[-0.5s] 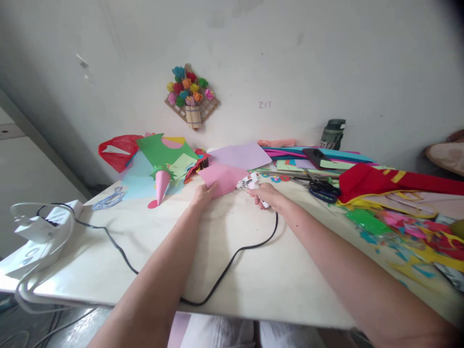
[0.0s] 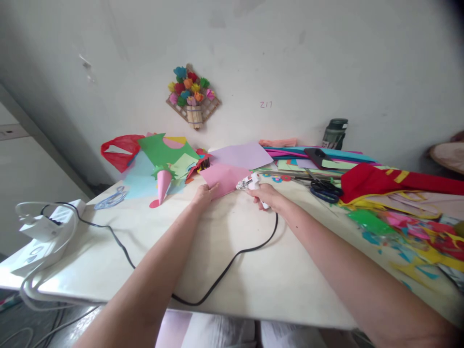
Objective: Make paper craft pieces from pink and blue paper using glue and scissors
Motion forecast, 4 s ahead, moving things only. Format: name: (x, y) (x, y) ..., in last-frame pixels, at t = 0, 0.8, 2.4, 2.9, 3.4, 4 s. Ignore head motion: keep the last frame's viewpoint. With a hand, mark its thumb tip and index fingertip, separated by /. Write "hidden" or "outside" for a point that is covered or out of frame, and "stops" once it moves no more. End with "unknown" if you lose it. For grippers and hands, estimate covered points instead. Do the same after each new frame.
white hot glue gun: (251, 183) (245, 185) (234, 189) (237, 186) (253, 180) (246, 186)
right hand: (244, 191)/(251, 196) (239, 194)/(246, 198) (229, 200)/(236, 203) (233, 195)/(239, 200) (246, 186)/(252, 193) (242, 191)/(250, 200)

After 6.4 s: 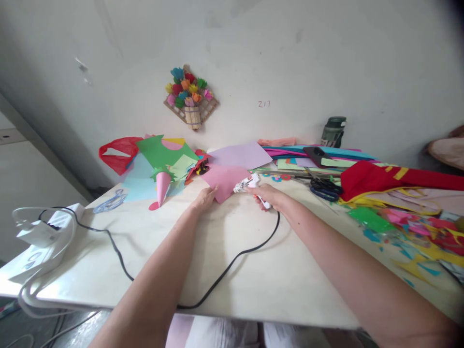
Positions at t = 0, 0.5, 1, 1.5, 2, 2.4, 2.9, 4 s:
white hot glue gun: (250, 184) (260, 179) (262, 178) (264, 177) (267, 174) stops
right hand: (243, 187)/(254, 196) (252, 181)/(262, 191) unknown

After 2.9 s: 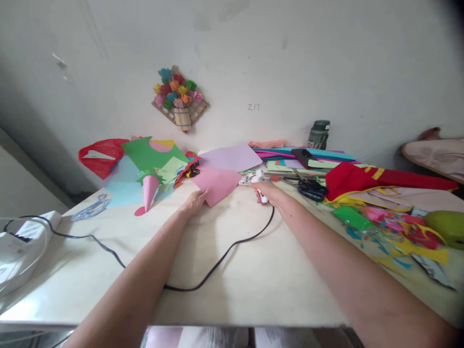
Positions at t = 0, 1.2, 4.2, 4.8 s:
pink paper sheet: (217, 185) (217, 184) (241, 154) (247, 179)
white hot glue gun: (256, 178) (259, 175) (180, 192) (180, 192)
left hand: (210, 190)/(205, 201) (211, 191)/(206, 200) (226, 163)/(231, 160) (233, 186)/(233, 183)

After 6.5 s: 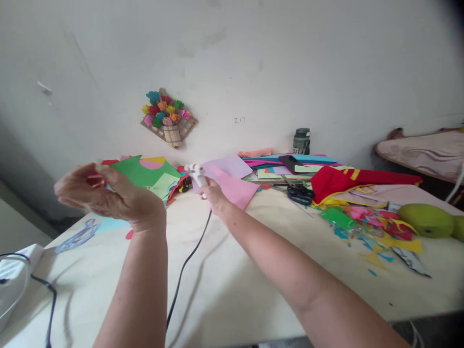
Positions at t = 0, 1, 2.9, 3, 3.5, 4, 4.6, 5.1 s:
white hot glue gun: hidden (271, 185) (168, 218) stops
black-handled scissors: (292, 188) (292, 188) (292, 188) (292, 188) (287, 185) (282, 188) (271, 203) (269, 202)
left hand: (103, 169)/(104, 164) (244, 204)/(231, 196) (226, 187)/(226, 190) (236, 197)/(233, 198) (240, 203)/(232, 203) stops

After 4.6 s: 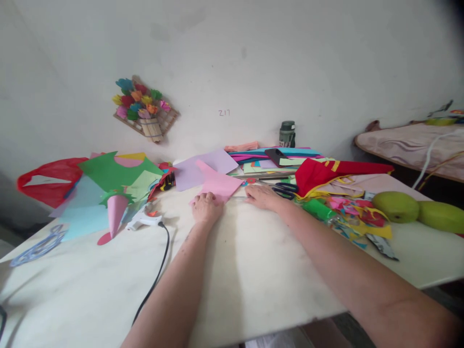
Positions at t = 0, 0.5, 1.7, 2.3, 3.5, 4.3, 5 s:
black-handled scissors: (252, 199) (250, 198) (250, 196) (250, 196) (252, 194) (252, 190) (250, 185)
left hand: (221, 201)/(215, 200) (221, 202)/(216, 198) (225, 203)/(230, 201) (227, 202)/(230, 196) (232, 203)/(231, 198) stops
right hand: (246, 200)/(249, 197) (245, 199)/(246, 196) (246, 197)/(241, 194) (247, 196)/(241, 194) (248, 193)/(243, 191) (250, 190)/(248, 190) (250, 186)/(249, 186)

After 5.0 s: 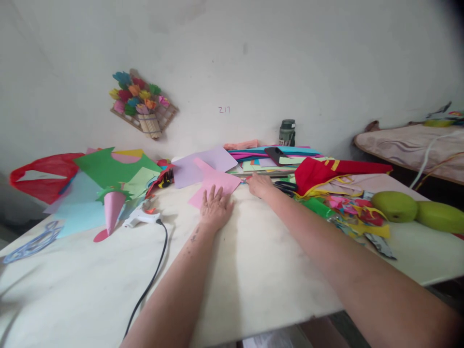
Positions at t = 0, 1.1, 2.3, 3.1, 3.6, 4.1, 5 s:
black-handled scissors: (250, 184) (242, 208) (237, 215) (237, 216) (245, 205) (246, 203) (262, 201)
left hand: (233, 203)/(229, 195) (214, 209)/(206, 194) (209, 208)/(208, 198) (209, 208)/(208, 198) (217, 204)/(210, 194) (218, 203)/(211, 193) (194, 190)/(188, 190)
right hand: (249, 184)/(248, 184) (237, 209)/(229, 207) (232, 217)/(223, 214) (234, 216)/(224, 212) (241, 206)/(232, 202) (241, 204)/(233, 200) (253, 194)/(250, 194)

